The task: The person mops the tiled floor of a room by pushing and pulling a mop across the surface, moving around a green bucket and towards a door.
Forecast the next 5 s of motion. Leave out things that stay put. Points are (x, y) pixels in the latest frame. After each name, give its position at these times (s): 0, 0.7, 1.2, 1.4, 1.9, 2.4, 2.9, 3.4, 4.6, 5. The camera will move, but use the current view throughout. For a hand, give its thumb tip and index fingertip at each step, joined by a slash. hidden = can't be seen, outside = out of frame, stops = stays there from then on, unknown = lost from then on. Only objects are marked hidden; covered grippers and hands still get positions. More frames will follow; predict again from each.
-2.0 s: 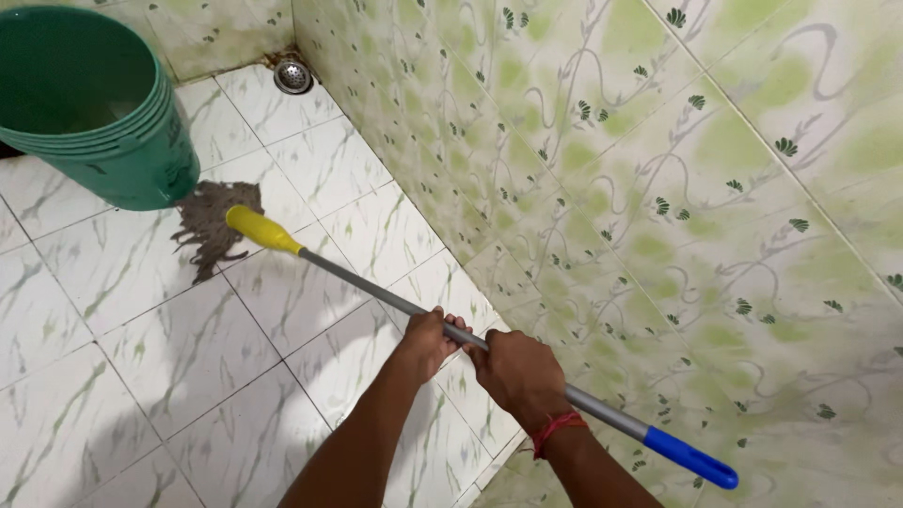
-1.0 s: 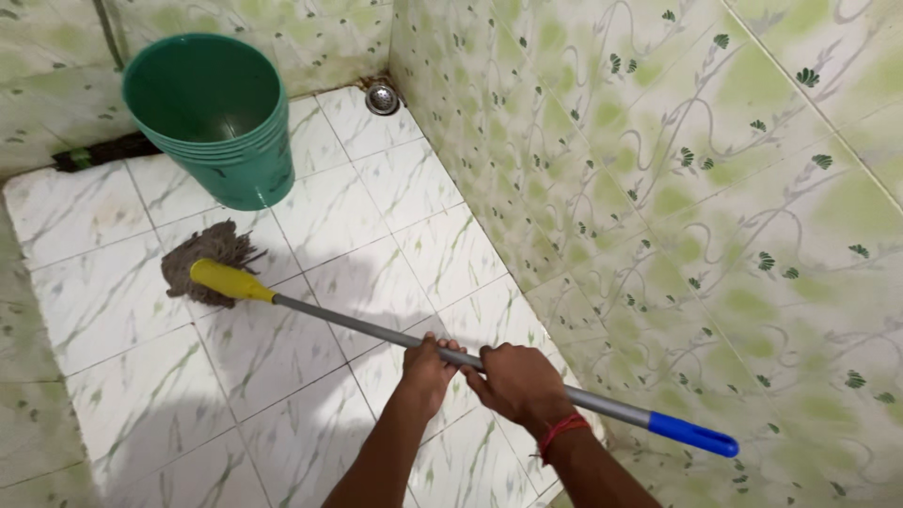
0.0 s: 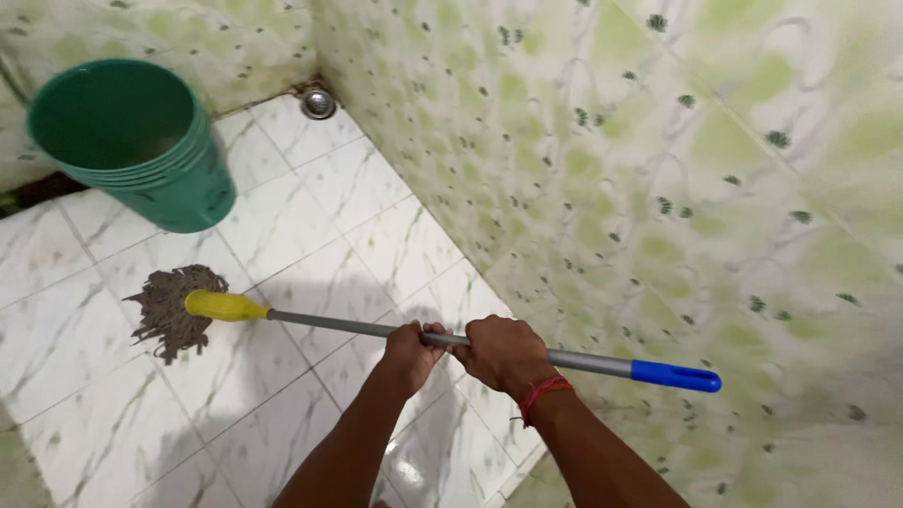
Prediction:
string mop with grey pole, yellow socket and blue grip: (372, 329) (507, 331) (475, 316) (456, 292) (427, 226) (414, 210) (462, 259) (535, 305) (444, 195) (460, 224)
left hand: (416, 324)/(423, 328) (548, 336)/(554, 344) (513, 326)/(517, 338) (491, 300)/(495, 311) (459, 236)/(463, 243) (443, 218)/(451, 227) (498, 263)/(504, 269) (577, 311)/(584, 318) (471, 211)/(476, 218) (488, 241)/(492, 247)
right hand: (452, 352)/(482, 358) (594, 385)/(626, 398) (543, 377)/(565, 391) (517, 350)/(535, 363) (483, 270)/(493, 277) (462, 249)/(472, 261) (537, 292)/(557, 309) (625, 348)/(649, 381) (488, 228)/(497, 243) (513, 262)/(522, 281)

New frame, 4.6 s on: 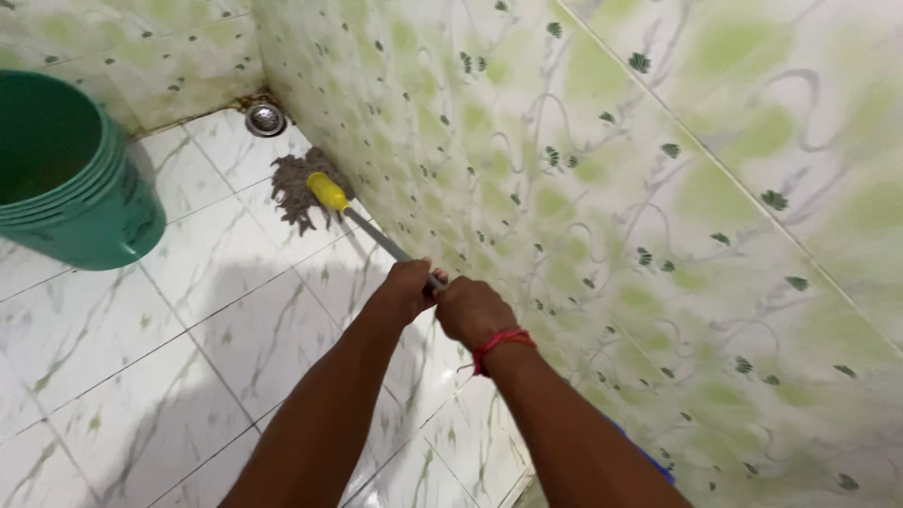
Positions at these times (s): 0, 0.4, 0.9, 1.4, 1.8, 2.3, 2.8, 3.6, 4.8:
string mop with grey pole, yellow socket and blue grip: (391, 248) (409, 286) (516, 377) (528, 379) (474, 329) (413, 290) (331, 316) (335, 373) (344, 336)
left hand: (427, 259)/(433, 268) (446, 297)/(452, 304) (557, 385)/(565, 393) (570, 391)/(577, 398) (511, 343)/(516, 352) (451, 300)/(454, 309) (378, 316)/(388, 326) (393, 360)/(405, 368) (395, 329)/(406, 342)
right hand: (441, 296)/(454, 311) (472, 344)/(484, 363) (618, 459)/(643, 489) (629, 470)/(653, 496) (551, 402)/(570, 427) (467, 346)/(485, 368) (397, 368)/(423, 385) (423, 432)/(462, 450) (415, 396)/(446, 411)

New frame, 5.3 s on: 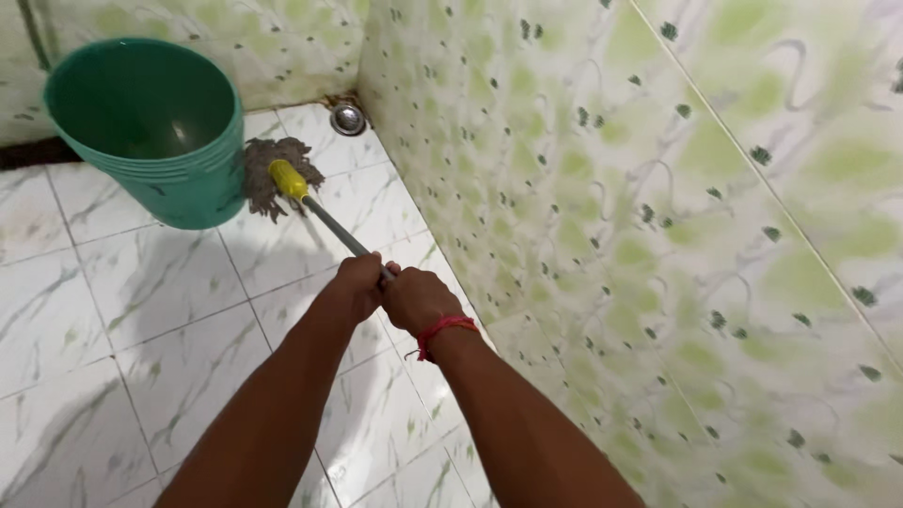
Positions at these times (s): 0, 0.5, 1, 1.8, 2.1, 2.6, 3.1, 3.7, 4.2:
string mop with grey pole, yellow socket and blue grip: (350, 243) (325, 233) (398, 294) (458, 361) (421, 321) (384, 303) (393, 341) (315, 351) (150, 324)
left hand: (379, 254)/(387, 262) (352, 252)/(359, 259) (424, 306)/(434, 318) (483, 368)/(499, 387) (446, 330)/(455, 344) (410, 314)/(419, 326) (426, 346)/(435, 361) (365, 352)/(372, 360) (219, 330)/(233, 335)
right hand: (388, 287)/(405, 305) (364, 280)/(371, 298) (439, 322)/(461, 365) (529, 426)/(550, 460) (490, 380)/(506, 405) (448, 358)/(464, 383) (468, 399)/(492, 424) (399, 399)/(427, 416) (230, 378)/(247, 392)

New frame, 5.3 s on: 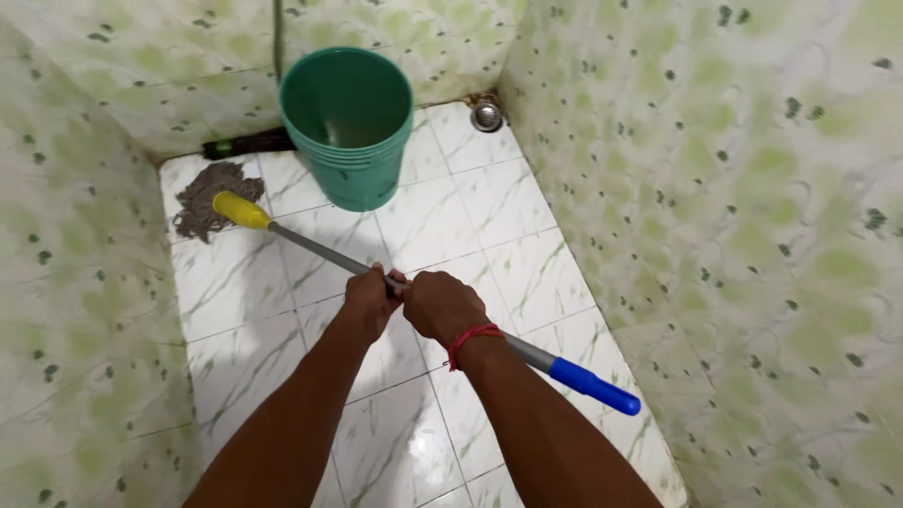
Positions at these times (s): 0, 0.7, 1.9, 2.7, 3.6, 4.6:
string mop with grey pole, yellow socket and blue grip: (343, 261) (414, 277) (372, 310) (451, 318) (411, 340) (440, 347)
left hand: (376, 265)/(391, 275) (448, 294)/(455, 301) (404, 310)/(418, 319) (478, 328)/(488, 340) (446, 344)/(458, 354) (472, 343)/(486, 351)
right hand: (400, 290)/(420, 313) (479, 332)/(490, 359) (439, 345)/(463, 366) (512, 376)/(529, 404) (484, 390)/(509, 416) (524, 394)/(549, 408)

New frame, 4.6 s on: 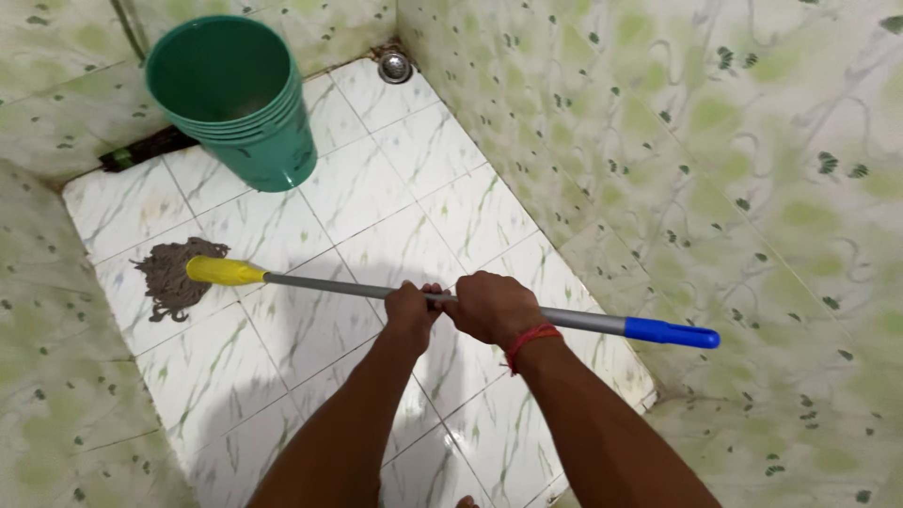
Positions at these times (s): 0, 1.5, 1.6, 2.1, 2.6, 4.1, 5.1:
string mop with grey pole, yellow socket and blue grip: (368, 291) (564, 307) (536, 302) (417, 318) (447, 316) (460, 196) (467, 174)
left hand: (410, 284)/(424, 288) (599, 313)/(615, 324) (575, 309)/(592, 322) (457, 317)/(473, 325) (484, 316)/(497, 325) (478, 218)/(490, 225) (486, 199)/(494, 203)
right hand: (445, 307)/(475, 315) (656, 363)/(690, 393) (626, 359)/(660, 385) (496, 353)/(525, 363) (533, 339)/(556, 378) (496, 225)/(500, 256) (527, 211)/(511, 214)

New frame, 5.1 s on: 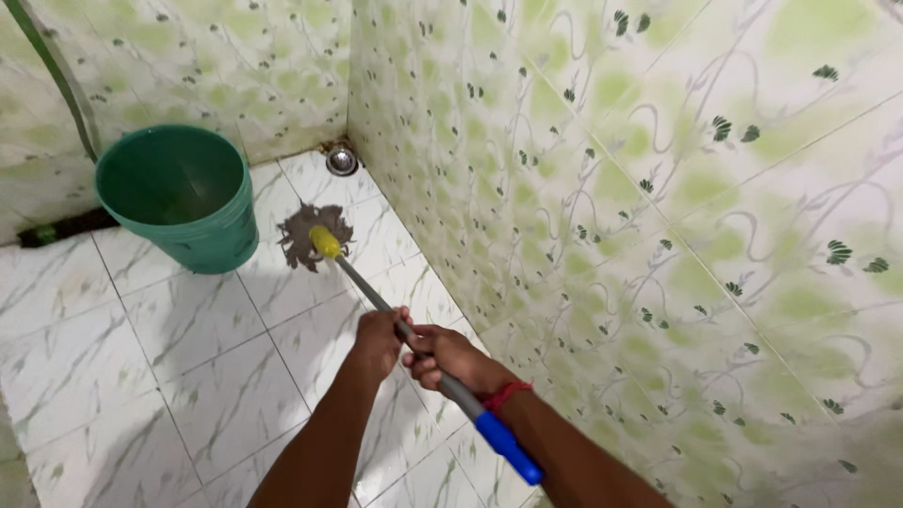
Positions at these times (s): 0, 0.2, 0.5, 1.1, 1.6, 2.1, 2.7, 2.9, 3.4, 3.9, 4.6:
string mop with grey pole, yellow socket and blue grip: (375, 299) (360, 274) (376, 262) (367, 249) (330, 248) (206, 210) (44, 305) (53, 312) (235, 310) (283, 270) (110, 226)
left hand: (396, 312)/(402, 316) (366, 282)/(377, 288) (385, 267)/(406, 269) (373, 256)/(379, 258) (322, 218)/(327, 221) (222, 196)/(239, 198) (49, 294)/(75, 288) (53, 312)/(77, 304) (236, 303)/(247, 295) (272, 275)/(274, 275) (127, 226)/(125, 209)
right hand: (412, 341)/(400, 342) (396, 304)/(382, 301) (417, 276)/(414, 263) (398, 259)/(392, 243) (329, 215)/(331, 215) (175, 153)/(196, 177) outside outside (249, 289)/(236, 291) (260, 249)/(248, 264) (9, 162)/(54, 172)

